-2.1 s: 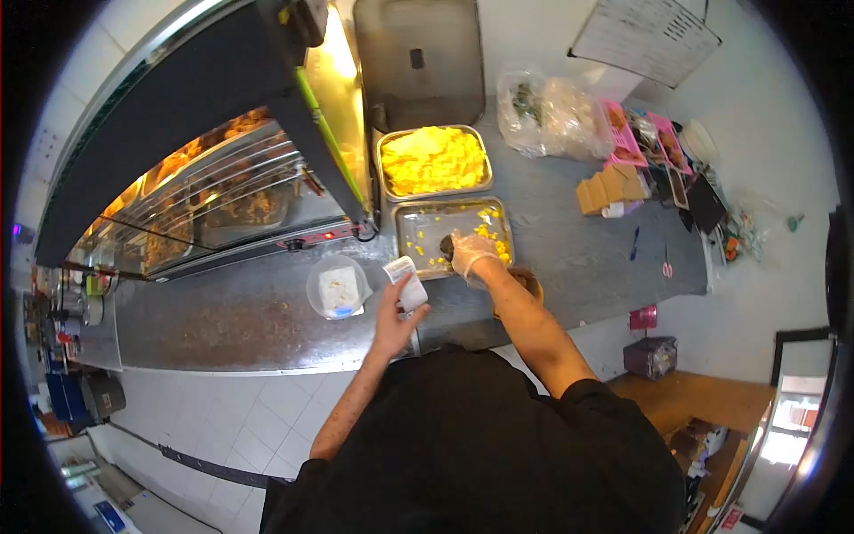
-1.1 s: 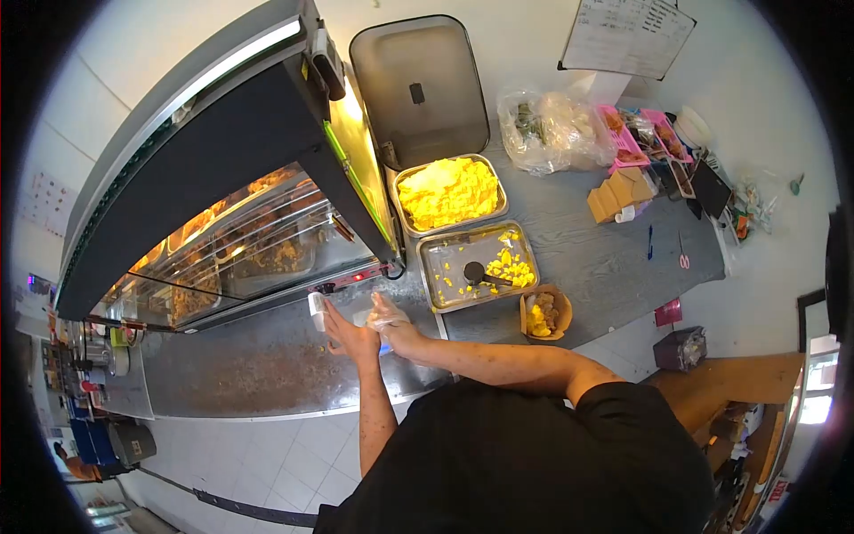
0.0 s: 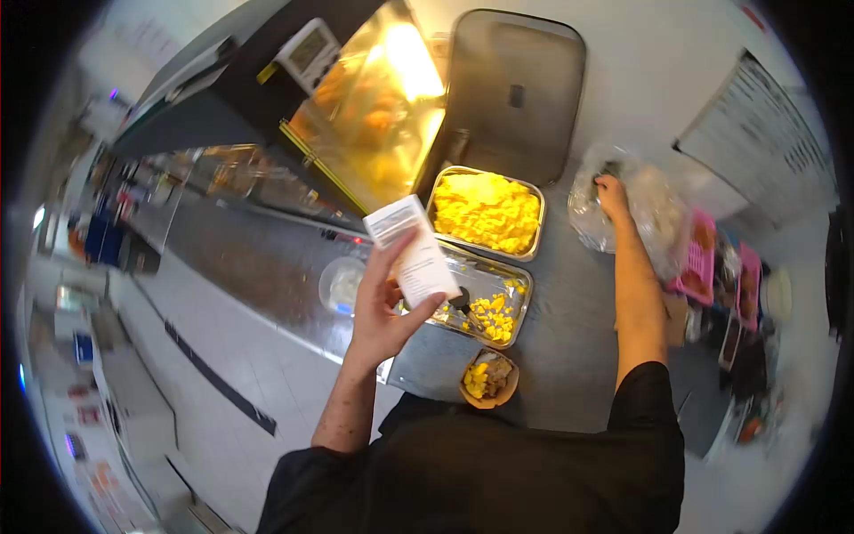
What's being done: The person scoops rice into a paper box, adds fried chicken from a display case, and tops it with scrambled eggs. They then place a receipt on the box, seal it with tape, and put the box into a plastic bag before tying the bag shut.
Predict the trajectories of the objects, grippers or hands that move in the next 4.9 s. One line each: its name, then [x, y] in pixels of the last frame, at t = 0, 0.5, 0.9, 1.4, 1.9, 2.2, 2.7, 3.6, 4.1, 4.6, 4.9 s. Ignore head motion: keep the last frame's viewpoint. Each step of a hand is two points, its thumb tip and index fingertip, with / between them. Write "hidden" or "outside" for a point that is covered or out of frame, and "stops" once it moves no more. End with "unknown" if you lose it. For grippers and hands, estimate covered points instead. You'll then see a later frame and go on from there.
white paper receipt: [414, 250] [430, 278] [395, 327] [374, 375] [438, 401] [607, 371] [697, 328] [654, 355] [568, 396] [565, 390] [564, 387]
brown paper food box: [490, 379] [490, 379] [490, 379] [490, 379] [511, 380] [603, 386] [624, 388] stops
packet of green vegetables: hidden hidden [613, 201] [509, 359] [595, 386] [595, 386] [595, 386] [595, 386] hidden hidden hidden
red sauce packet: hidden hidden hidden hidden hidden hidden hidden [649, 395] [616, 391] stops
blue pen: [653, 381] [653, 381] [653, 381] [653, 381] [653, 381] [653, 381] [653, 381] [647, 391] [644, 396] [592, 444] [567, 414]
left hand: [441, 299]/[411, 231] [462, 323]/[436, 256] [427, 374]/[401, 305] [397, 419]/[380, 359] [457, 432]/[444, 382] [604, 403]/[613, 356] [690, 354]/[698, 313] [649, 375]/[654, 338] [561, 405]/[573, 382] unknown
right hand: [598, 182]/[597, 179] [603, 187]/[606, 187] [612, 232]/[618, 221] [499, 378]/[506, 369] [545, 379]/[545, 380] [622, 401]/[619, 404] [747, 303]/[758, 294] [688, 386]/[685, 386] [660, 397]/[662, 391] [598, 428]/[593, 429] [572, 400]/[569, 403]

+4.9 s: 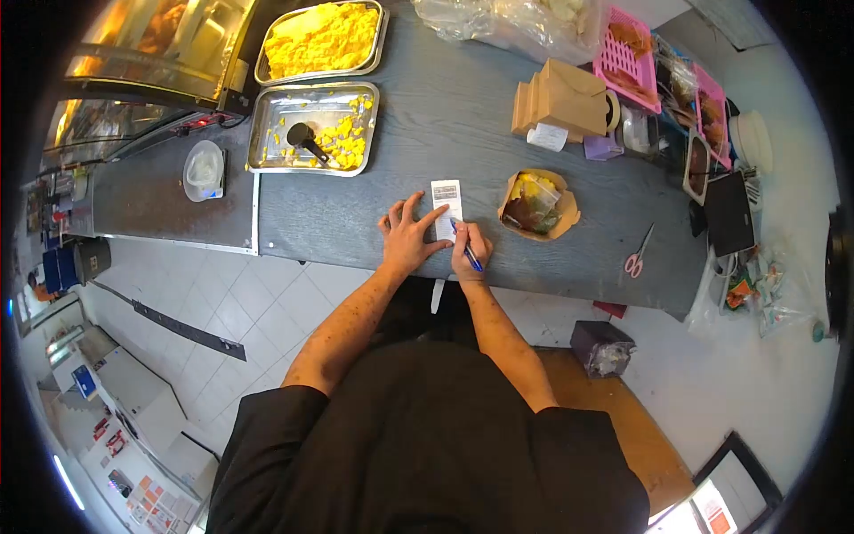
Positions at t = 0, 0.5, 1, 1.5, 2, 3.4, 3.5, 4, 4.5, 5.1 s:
brown paper food box: [538, 204] [538, 204] [538, 204] [538, 204] [538, 204] [545, 183] [543, 188] [544, 202] [533, 212] [542, 218]
blue pen: [467, 248] [468, 251] [466, 254] [474, 251] [449, 220] hidden hidden hidden [505, 209] [505, 209]
left hand: [447, 246]/[445, 210] [446, 247]/[445, 211] [447, 247]/[445, 210] [447, 247]/[444, 210] [447, 249]/[437, 201] [529, 216]/[536, 192] [532, 209]/[526, 181] [530, 219]/[541, 192] [525, 205]/[516, 181] [534, 228]/[526, 196]
right hand: [462, 225]/[461, 231] [462, 227]/[459, 236] [460, 230]/[459, 239] [467, 228]/[468, 240] [457, 222]/[454, 201] [553, 230]/[555, 214] [549, 218]/[562, 199] [546, 219]/[550, 193] [550, 232]/[555, 223] [553, 218]/[570, 192]

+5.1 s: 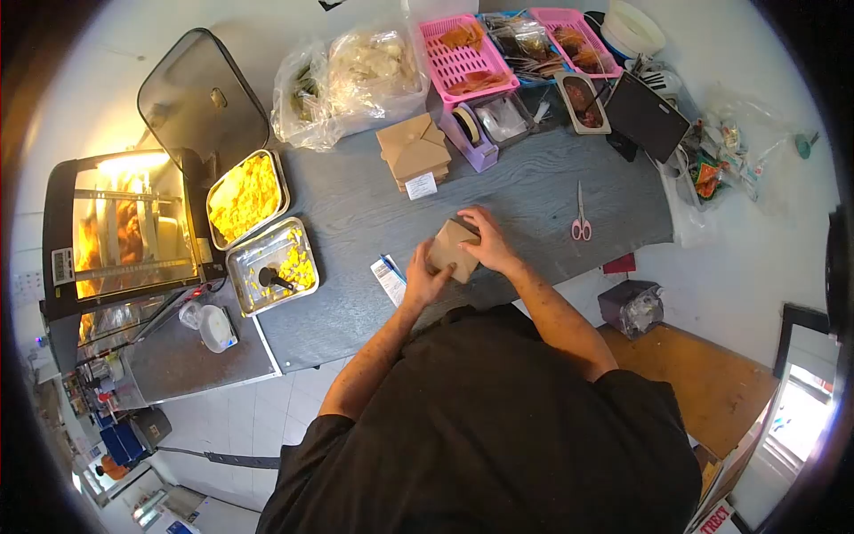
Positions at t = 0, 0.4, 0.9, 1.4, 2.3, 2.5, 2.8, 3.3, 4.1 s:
left hand: [451, 261]/[433, 241] [462, 258]/[462, 242] [462, 252]/[462, 245] [461, 254]/[463, 251] [457, 257]/[457, 254] [453, 263]/[455, 256] [450, 268]/[452, 255] [449, 257]/[447, 248] [387, 280]/[366, 279]
right hand: [460, 246]/[460, 217] [477, 255]/[489, 235] [470, 264]/[475, 258] [466, 262]/[473, 258] [470, 262]/[471, 254] [467, 256]/[468, 251] [470, 246]/[470, 243] [463, 254]/[464, 251] [493, 202]/[497, 201]

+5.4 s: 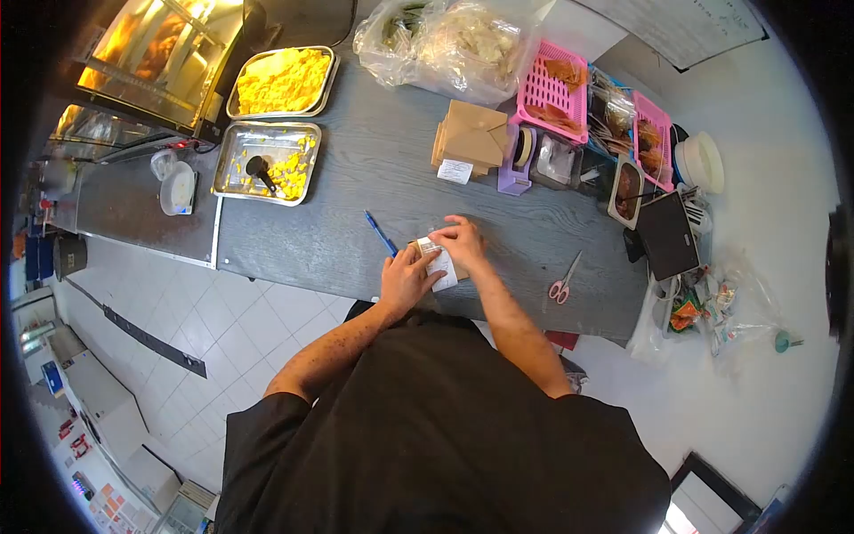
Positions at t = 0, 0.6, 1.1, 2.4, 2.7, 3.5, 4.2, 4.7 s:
white paper receipt: [438, 264] [439, 260] [433, 236] [445, 256] [439, 246] stops
brown paper food box: [438, 263] [442, 258] [436, 240] [443, 250] [438, 243] stops
clear plastic bag: hidden hidden hidden hidden [661, 353] [668, 353] [693, 406] [681, 364]
left hand: [442, 276]/[437, 252] [440, 288]/[438, 255] [427, 260]/[431, 224] [441, 283]/[468, 245] [523, 308]/[535, 276] [637, 365]/[650, 358] [679, 385]/[681, 379] [683, 289]/[690, 318]
right hand: [434, 236]/[436, 233] [505, 205]/[507, 198] [527, 186]/[525, 185] [614, 325]/[617, 325] [657, 359]/[660, 360] [675, 356]/[673, 356] [712, 427]/[706, 432] [701, 398]/[685, 390]

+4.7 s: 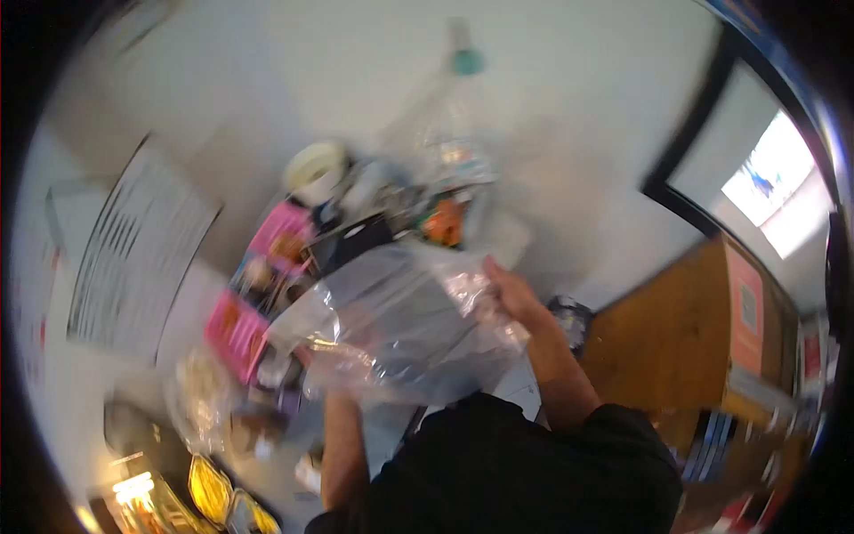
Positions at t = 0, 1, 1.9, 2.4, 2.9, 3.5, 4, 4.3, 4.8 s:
clear plastic bag: [400, 324] [364, 419] [367, 421] [359, 424] [335, 447] [385, 458] [357, 525] outside [334, 447]
left hand: [297, 346]/[345, 316] [316, 444]/[339, 442] [385, 424]/[382, 418] [335, 446]/[339, 458] [338, 449]/[334, 452] [375, 498]/[383, 502] outside outside [308, 477]/[310, 460]
right hand: [483, 259]/[471, 285] [385, 351]/[388, 359] [374, 431]/[385, 426] [382, 378]/[399, 377] [360, 445]/[340, 415] [421, 411]/[417, 413] [325, 461]/[317, 453] [327, 491]/[291, 483] [315, 470]/[283, 458]

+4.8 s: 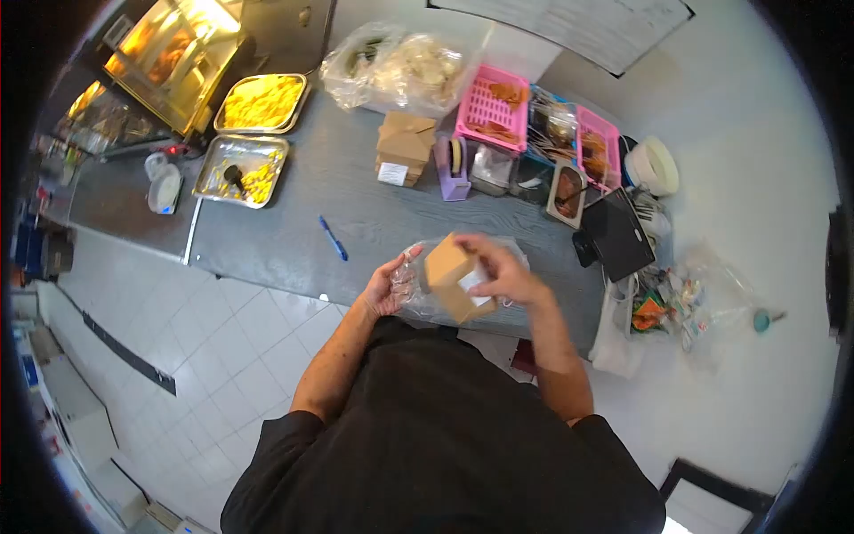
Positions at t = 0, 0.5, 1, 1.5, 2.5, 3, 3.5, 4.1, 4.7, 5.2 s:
white paper receipt: [475, 284] [429, 272] [443, 274] [443, 274] [443, 274] [439, 298] hidden hidden hidden hidden
brown paper food box: [460, 278] [434, 274] [437, 276] [437, 276] [437, 276] [435, 288] [444, 292] [447, 273] [463, 278] [481, 266]
clear plastic bag: [460, 280] [451, 273] [444, 273] [443, 274] [441, 281] [447, 282] [450, 280] [443, 245] [444, 243] [481, 224]
small white plastic packet: hidden [493, 165] [487, 165] [496, 158] [396, 281] hidden hidden hidden hidden hidden
left hand: [401, 254]/[419, 248] [397, 268]/[409, 260] [395, 291]/[387, 281] [387, 291]/[386, 286] [387, 301]/[381, 293] [385, 283]/[383, 294] [450, 298]/[434, 242] [442, 269]/[450, 255] [447, 214]/[456, 218] [477, 213]/[482, 217]
right hand: [472, 294]/[460, 242] [420, 287]/[440, 252] [486, 157]/[493, 152] [516, 129]/[514, 127] [412, 304]/[407, 294] [513, 246]/[517, 239] [458, 274]/[464, 261] [474, 272]/[494, 225] [487, 296]/[496, 264] [500, 283]/[494, 253]

